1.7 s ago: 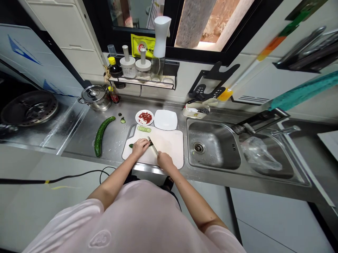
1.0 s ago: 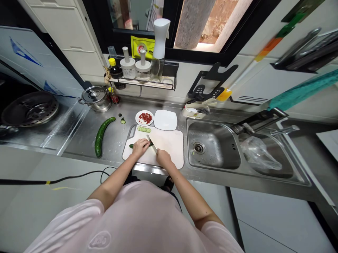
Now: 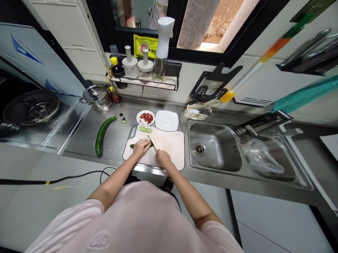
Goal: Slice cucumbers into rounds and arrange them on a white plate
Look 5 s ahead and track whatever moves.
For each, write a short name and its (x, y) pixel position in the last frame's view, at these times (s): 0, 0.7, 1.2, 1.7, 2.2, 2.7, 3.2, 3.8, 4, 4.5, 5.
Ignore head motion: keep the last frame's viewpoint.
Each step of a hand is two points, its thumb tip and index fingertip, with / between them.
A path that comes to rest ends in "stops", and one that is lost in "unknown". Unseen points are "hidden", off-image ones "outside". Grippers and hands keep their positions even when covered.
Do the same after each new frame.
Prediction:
right hand: (158, 154)/(157, 154) (157, 153)/(156, 153) (160, 158)/(159, 158) (158, 153)/(156, 152) (160, 158)/(159, 158) (158, 153)/(156, 153) (160, 158)/(159, 157) (158, 154)/(156, 153) (158, 153)/(156, 152) (160, 157)/(159, 157) (162, 162)/(161, 160)

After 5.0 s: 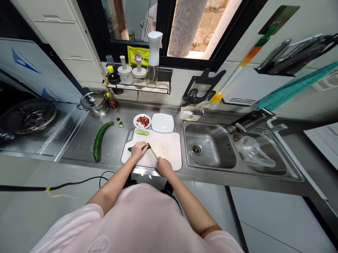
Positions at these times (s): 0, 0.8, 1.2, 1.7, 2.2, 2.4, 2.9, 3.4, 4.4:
kitchen knife with black handle: (154, 154) (156, 156) (157, 155) (160, 151) (161, 150) (163, 151) (163, 152) (165, 151) (166, 152)
round cucumber slice: hidden hidden hidden (159, 146) (159, 144) (159, 144) (159, 146) (154, 143) (148, 132)
left hand: (148, 146)/(148, 146) (147, 146)/(148, 146) (147, 146)/(148, 146) (148, 146)/(148, 146) (151, 145)/(151, 141) (157, 146)/(157, 141) (158, 147)/(159, 145) (152, 144)/(152, 143) (146, 133)/(148, 132)
right hand: (160, 163)/(159, 162) (161, 165)/(160, 164) (162, 163)/(162, 164) (165, 161)/(165, 157) (166, 161)/(167, 153) (167, 161)/(167, 152) (167, 162)/(167, 154) (171, 163)/(171, 157) (171, 164)/(171, 159)

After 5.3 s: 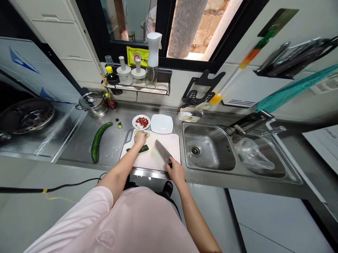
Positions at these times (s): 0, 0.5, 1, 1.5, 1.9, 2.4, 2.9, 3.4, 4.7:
kitchen knife with black handle: (164, 153) (163, 151) (159, 150) (154, 147) (151, 147) (150, 147) (152, 151) (152, 151) (150, 149)
left hand: (147, 136)/(147, 135) (144, 140)/(144, 138) (143, 146)/(143, 145) (146, 148)/(147, 147) stops
right hand: (169, 165)/(168, 159) (168, 163)/(167, 158) (164, 160)/(164, 157) (159, 155)/(159, 157) (156, 156)/(156, 157) (156, 156)/(156, 156) (158, 161)/(158, 161) (158, 160)/(157, 161) (155, 157)/(154, 156)

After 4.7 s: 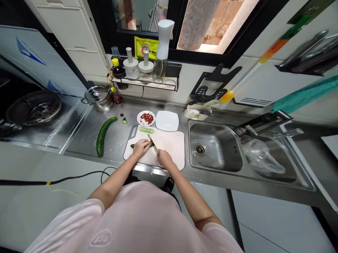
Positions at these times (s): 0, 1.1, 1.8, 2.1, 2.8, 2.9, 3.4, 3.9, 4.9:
right hand: (159, 154)/(158, 153) (158, 153)/(157, 152) (159, 155)/(158, 155) (158, 154)/(157, 154) (160, 159)/(159, 159) (160, 159)/(159, 159) (157, 152)/(156, 152) (161, 160)/(160, 160) (159, 156)/(158, 156)

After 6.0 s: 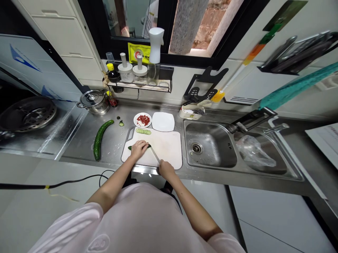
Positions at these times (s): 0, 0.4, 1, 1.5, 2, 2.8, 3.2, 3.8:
kitchen knife with black handle: (155, 155) (156, 155) (158, 156) (160, 151) (163, 153) (164, 152) (164, 152) (164, 150)
round cucumber slice: hidden hidden hidden (159, 147) (158, 145) (151, 133) stops
left hand: (147, 145)/(149, 145) (147, 145)/(149, 145) (147, 145)/(149, 145) (147, 144)/(148, 143) (159, 147)/(159, 141) (150, 134)/(150, 133) stops
right hand: (162, 166)/(161, 165) (162, 167)/(162, 166) (163, 166)/(163, 167) (163, 161)/(166, 159) (164, 161)/(167, 153) (168, 163)/(170, 157) stops

